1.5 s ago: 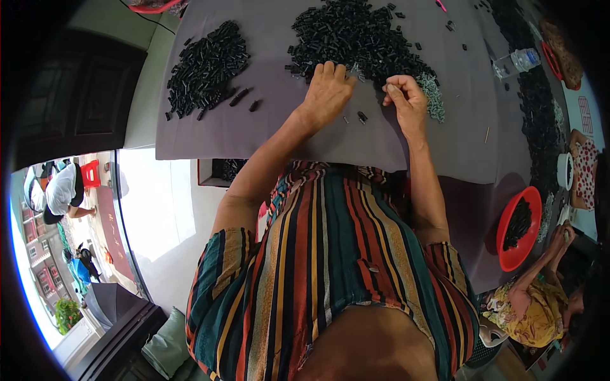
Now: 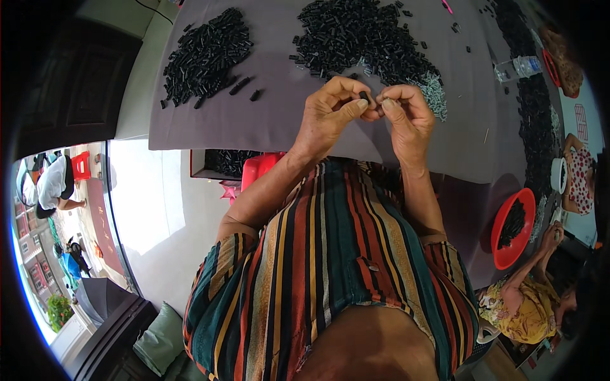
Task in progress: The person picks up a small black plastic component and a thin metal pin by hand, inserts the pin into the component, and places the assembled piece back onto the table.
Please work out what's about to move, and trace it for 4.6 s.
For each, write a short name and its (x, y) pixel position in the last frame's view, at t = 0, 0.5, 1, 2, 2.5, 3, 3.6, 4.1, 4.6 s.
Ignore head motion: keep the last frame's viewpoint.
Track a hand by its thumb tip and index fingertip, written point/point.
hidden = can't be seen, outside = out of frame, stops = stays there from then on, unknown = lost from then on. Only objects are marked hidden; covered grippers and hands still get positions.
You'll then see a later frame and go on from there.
small black plastic component: (364, 97) (363, 100) (368, 107) (364, 119) (363, 118) (351, 118) (367, 111) (382, 115) (379, 119)
thin metal pin: hidden (372, 104) (376, 108) hidden hidden (354, 113) (370, 106) hidden hidden
small black plastic component: hidden hidden hidden hidden hidden hidden (386, 92) (389, 109) (385, 116)
left hand: (365, 99)/(368, 90) (356, 95)/(361, 89) (359, 104)/(364, 99) (366, 119)/(364, 114) (360, 118)/(361, 119) (348, 119)/(348, 118) (364, 112)/(367, 111) (381, 116)/(383, 114) (379, 120)/(379, 119)
right hand: (387, 98)/(387, 92) (378, 102)/(380, 98) (381, 103)/(382, 97) (370, 114)/(371, 109) (371, 111)/(369, 105) (349, 76)/(348, 70) (389, 89)/(383, 82) (394, 106)/(393, 100) (388, 114)/(390, 108)

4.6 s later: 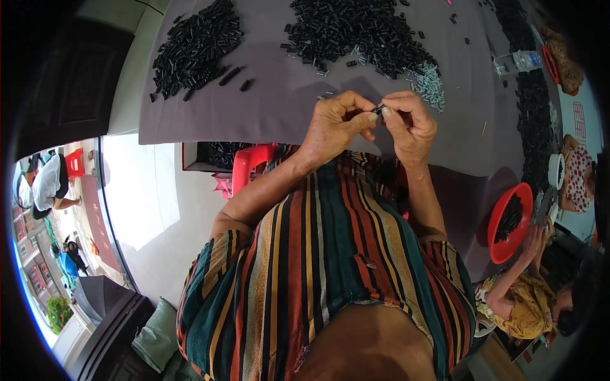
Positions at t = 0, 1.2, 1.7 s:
left hand: (374, 112)/(374, 111) (363, 119)/(366, 122) (359, 116)/(359, 118)
right hand: (384, 106)/(385, 100) (356, 121)/(378, 123) (364, 120)/(378, 119)

